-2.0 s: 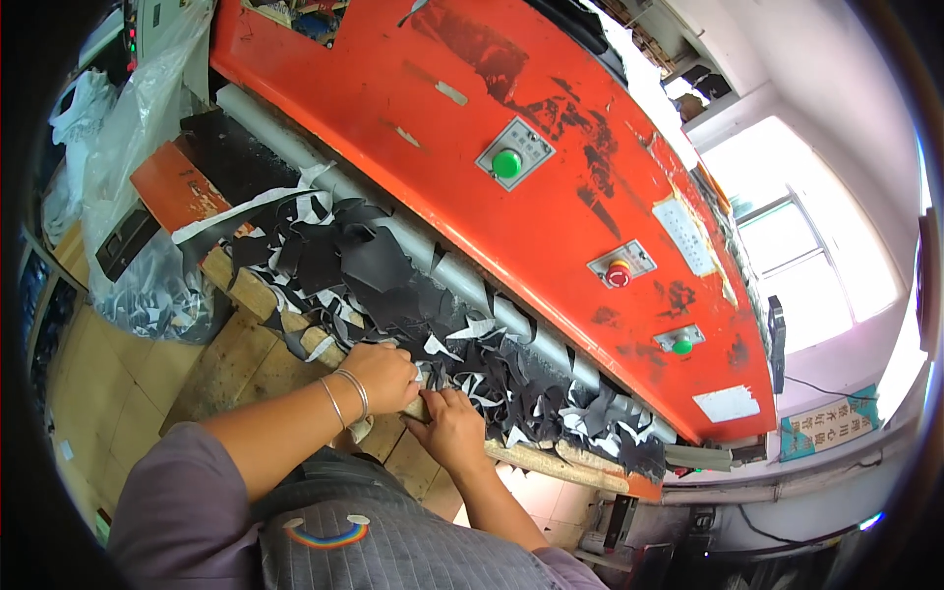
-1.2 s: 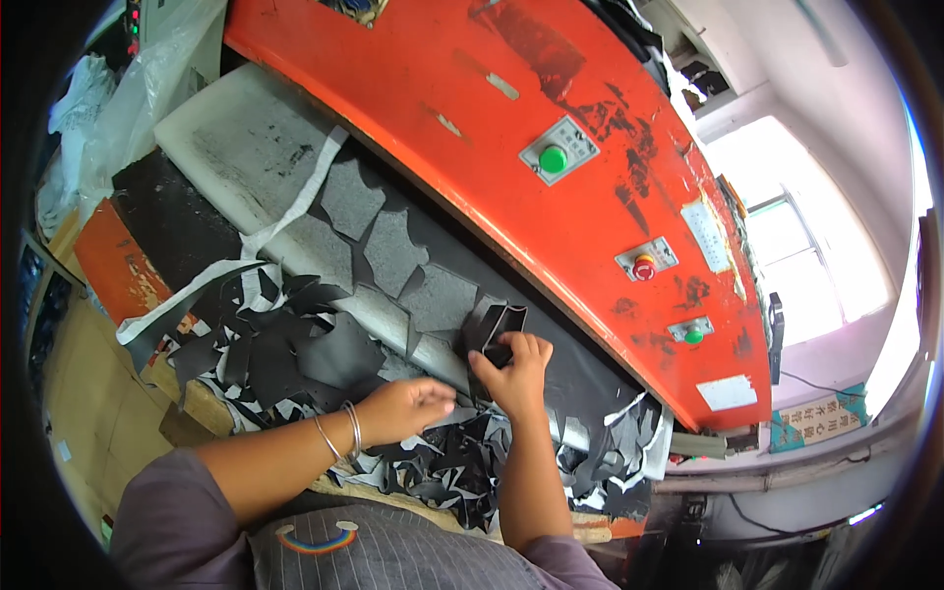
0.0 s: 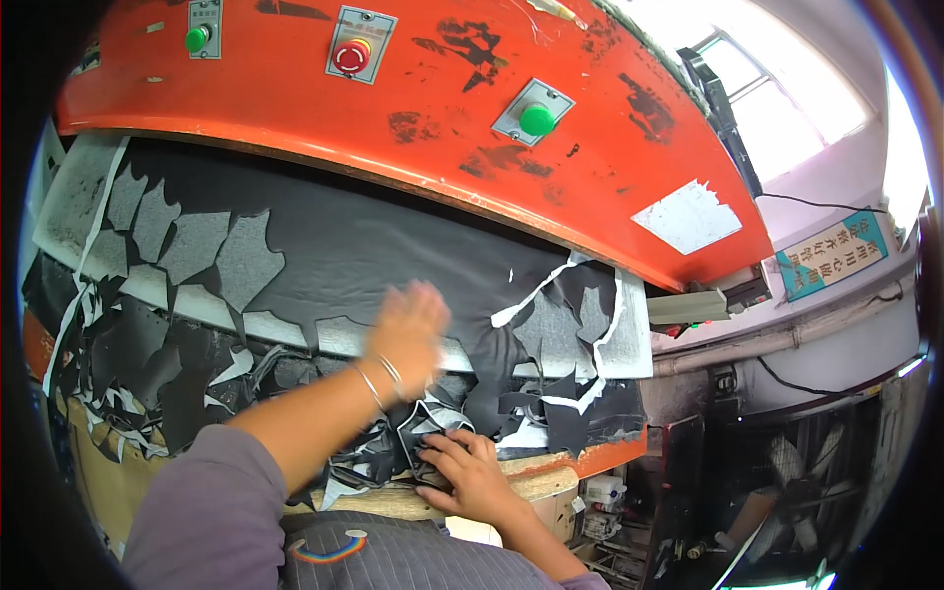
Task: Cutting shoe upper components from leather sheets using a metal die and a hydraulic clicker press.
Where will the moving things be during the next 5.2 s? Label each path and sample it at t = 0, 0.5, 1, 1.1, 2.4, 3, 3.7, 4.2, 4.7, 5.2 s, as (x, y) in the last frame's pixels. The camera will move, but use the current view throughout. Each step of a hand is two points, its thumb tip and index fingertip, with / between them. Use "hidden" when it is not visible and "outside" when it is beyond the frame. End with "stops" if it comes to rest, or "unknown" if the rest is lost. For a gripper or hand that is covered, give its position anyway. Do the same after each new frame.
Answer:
angular metal cutting die with thin crossbars: (431, 438) (451, 453) stops
metal cutting die with wide flat braces: (705, 81) (705, 81) (747, 105) (710, 88) (311, 292) (319, 299) (311, 298) (291, 332) stops
sliding press table with white cutting board: (317, 361) (317, 361) (317, 361) (317, 361) (317, 361) (317, 361) (317, 361) (317, 361) (317, 361) (310, 338)
left hand: (438, 358)/(435, 316) (399, 279)/(385, 230) (411, 379)/(414, 368) (348, 323)/(343, 293) (272, 335)/(272, 297) (274, 333)/(274, 316) (274, 330)/(275, 314) (117, 233)/(128, 238) (249, 489)/(241, 485) (270, 506)/(260, 499)
right hand: (426, 488)/(430, 458) (567, 369)/(565, 355) (741, 115)/(752, 106) (717, 116)/(724, 105) (352, 324)/(341, 292) (338, 344)/(358, 297) (343, 339)/(358, 294) (597, 288)/(650, 262) (322, 512)/(324, 489) (315, 538)/(318, 510)

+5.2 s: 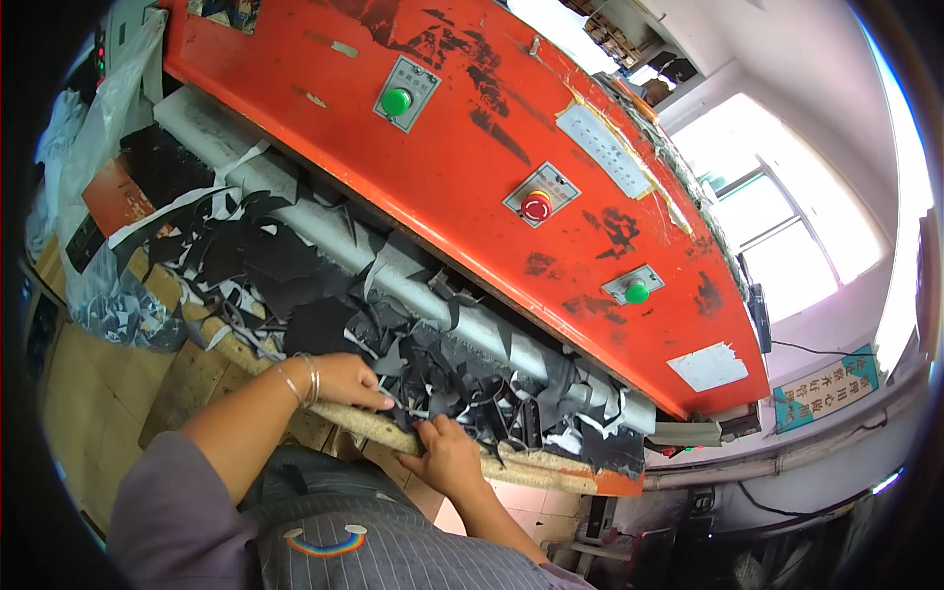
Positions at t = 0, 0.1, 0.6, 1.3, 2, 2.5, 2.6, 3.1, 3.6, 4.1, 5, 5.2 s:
metal cutting die with wide flat braces: (447, 286) (447, 286) (461, 257) (516, 353) (531, 338) (518, 297) (514, 294) (527, 296) (517, 291) stops
perforated black cut leather piece: hidden hidden hidden (506, 349) (456, 383) (438, 379) stops
left hand: (393, 407)/(365, 410) (393, 399)/(371, 409) (454, 236)/(449, 245) (524, 363)/(503, 318) (449, 357)/(443, 373) (474, 305)/(463, 305) (479, 311)/(474, 307) (482, 307)/(485, 298) (481, 306)/(486, 297) (479, 307)/(487, 301) (469, 221)/(465, 220) (444, 98)/(429, 112)
right hand: (405, 457)/(422, 428) (418, 442)/(432, 411) (443, 265)/(480, 254) (503, 383)/(528, 333) (515, 336)/(536, 313) (517, 286)/(533, 269) (522, 283)/(517, 266) (541, 284)/(543, 289) (526, 301)/(544, 283) (497, 330)/(526, 302) (570, 294)/(603, 279) (673, 252)/(704, 252)

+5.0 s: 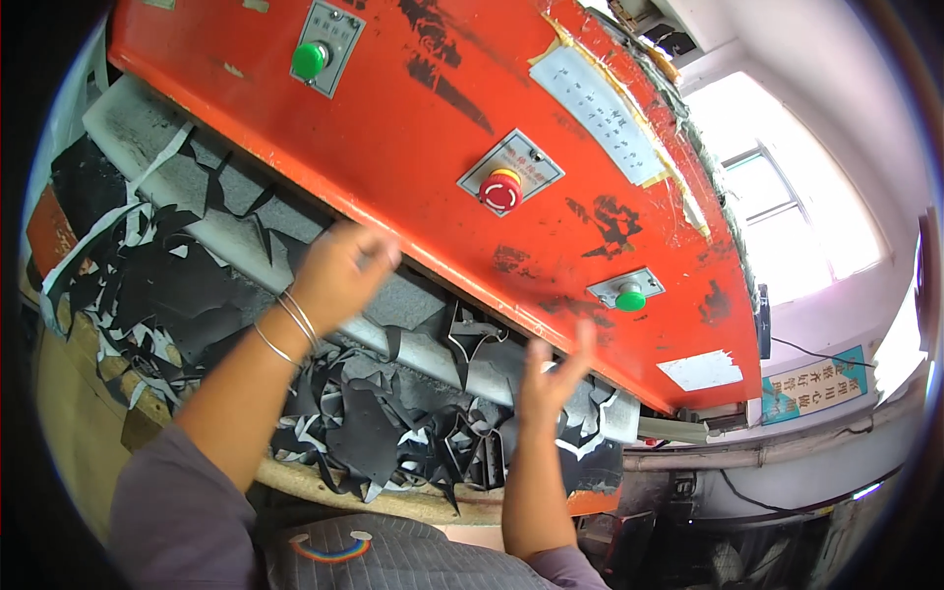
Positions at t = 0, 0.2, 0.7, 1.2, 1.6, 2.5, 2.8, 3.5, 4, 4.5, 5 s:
metal cutting die with wide flat braces: (472, 332) (472, 332) (472, 332) (472, 332) (484, 320) (539, 351) (533, 347) (538, 341) (536, 342) hidden hidden
sliding press table with white cutting board: (354, 354) (354, 354) (362, 366) (374, 372) (384, 368) (384, 368) (384, 368) (384, 368) (379, 361) (440, 315) (420, 325)
perforated black cut leather piece: hidden hidden hidden hidden hidden (322, 356) (362, 385) stops
left hand: (394, 256)/(391, 251) (305, 87)/(285, 115) (442, 501)/(423, 495) (452, 502)/(431, 497) (462, 324)/(448, 314) (436, 396)/(410, 349) (486, 365)/(493, 329) (490, 357)/(492, 308) (487, 358)/(491, 310) (336, 25)/(327, 38) (486, 453)/(465, 445)
right hand: (540, 344)/(586, 324) (688, 313)/(729, 318) (422, 526)/(436, 498) (450, 526)/(447, 496) (446, 355)/(473, 317) (513, 387)/(530, 341) (513, 390)/(559, 343) (511, 379)/(550, 343) (508, 379)/(547, 343) (620, 259)/(642, 261) (506, 472)/(522, 439)

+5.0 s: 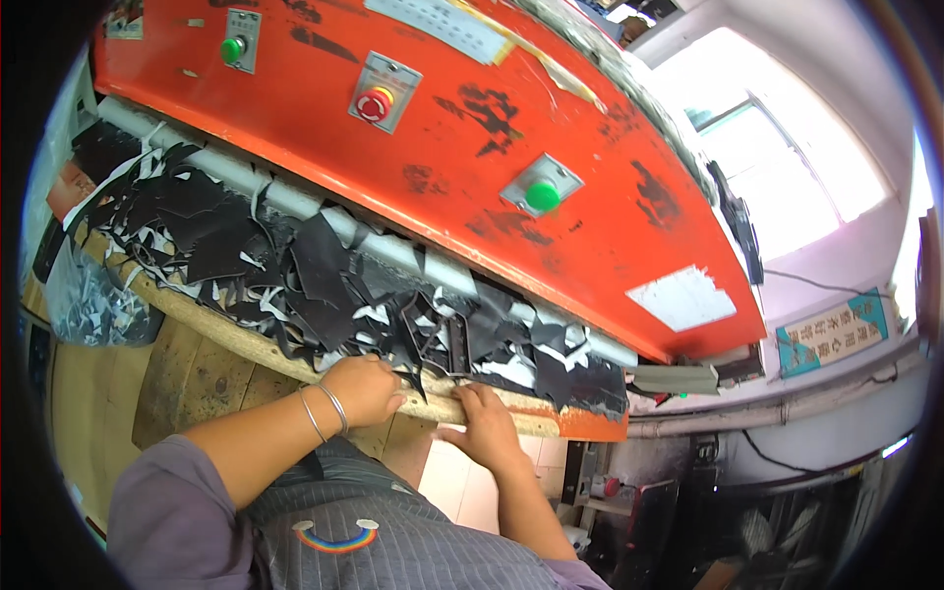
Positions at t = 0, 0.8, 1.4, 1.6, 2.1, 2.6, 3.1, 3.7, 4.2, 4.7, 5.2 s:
metal cutting die with wide flat braces: hidden (472, 274) (496, 386) (588, 352) (700, 83) (708, 83) (698, 90) stops
sliding press table with white cutting board: (361, 277) (328, 315) stops
black cut leather pieces with white backing: hidden hidden (474, 368) (445, 391) (321, 392) (329, 373) (320, 389) (281, 449) outside outside hidden
left hand: (401, 401)/(386, 391) (441, 304)/(433, 293) (468, 370)/(472, 364) (421, 386)/(432, 381) (313, 394)/(305, 387) (324, 400)/(315, 399) (312, 423)/(306, 425) (293, 478)/(283, 480) outside outside (148, 320)/(132, 294)
right hand: (437, 428)/(457, 394) (438, 293)/(472, 278) (498, 396)/(489, 374) (580, 389)/(585, 353) (701, 103)/(706, 85) (700, 109)/(720, 96) (555, 386)/(578, 367) (338, 391)/(338, 354) (253, 390)/(251, 362) (230, 365)/(200, 333) (163, 312)/(169, 253)

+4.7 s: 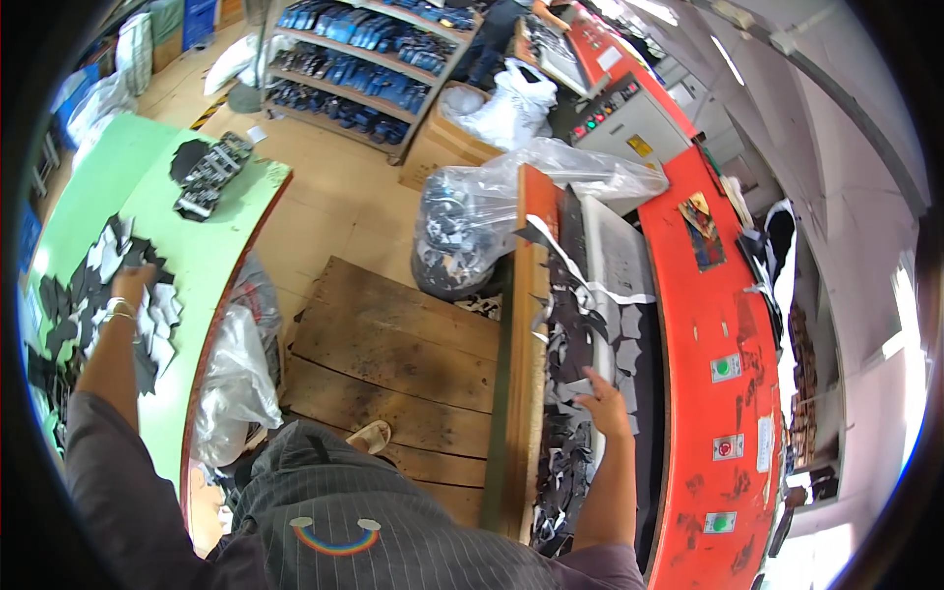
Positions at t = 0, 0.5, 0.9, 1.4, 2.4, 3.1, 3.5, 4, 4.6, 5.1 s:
large black leather sheet: (651, 413) (651, 413) (651, 413) (651, 413) (651, 413) (651, 413) (663, 418) (644, 405) (631, 426) (621, 421)
broad leather cutout with grey backing: hidden (590, 308) (591, 304) (503, 318) hidden hidden hidden hidden hidden hidden
broad leather cutout with grey backing: hidden (595, 328) (595, 344) (526, 277) hidden hidden hidden hidden hidden hidden
left hand: (151, 265)/(143, 269) (574, 320)/(581, 299) (573, 300)/(568, 296) (486, 310)/(478, 311) (369, 222)/(368, 228) (626, 332)/(622, 332) (634, 299)/(629, 299) (649, 301)/(637, 296) (639, 304)/(636, 293) (624, 306)/(620, 296)
right hand: (579, 399)/(588, 371) (592, 338)/(615, 330) (594, 353)/(590, 355) (519, 321)/(534, 293) (493, 407)/(503, 387) outside outside (622, 523)/(619, 550) (619, 532)/(619, 537) (610, 555)/(607, 558)

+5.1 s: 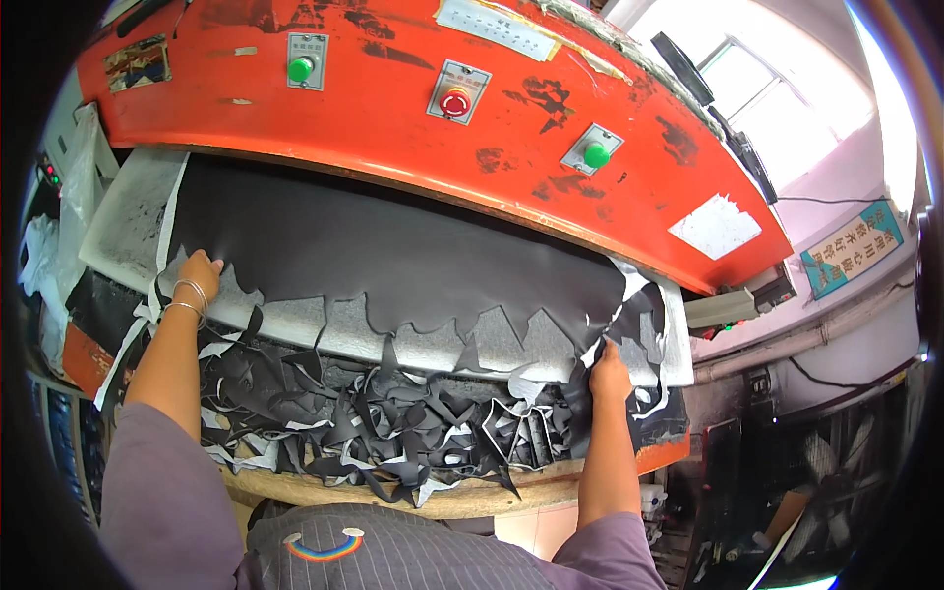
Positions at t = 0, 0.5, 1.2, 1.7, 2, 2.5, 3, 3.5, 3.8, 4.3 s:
angular metal cutting die with thin crossbars: (519, 431) (519, 431) (579, 446) (241, 263) (226, 240) (213, 248) (234, 245) (222, 249) stops
large black leather sheet: (406, 254) (385, 245) stops
sliding press table with white cutting board: (381, 376) (381, 376) (381, 376) (381, 376) (381, 376) (381, 376) (381, 376) (381, 376) (381, 376) (301, 357)
left hand: (217, 261)/(206, 262) (259, 378)/(230, 333) (172, 277)/(177, 265) (162, 287)/(160, 259) (161, 287)/(151, 253) (161, 289)/(142, 253) stops
right hand: (605, 352)/(608, 344) (605, 414)/(617, 394) (584, 445)/(589, 424) (213, 256)/(222, 235) (198, 229)/(210, 210) (168, 229)/(165, 230) (203, 242)/(216, 246) (185, 293)/(199, 243) stops

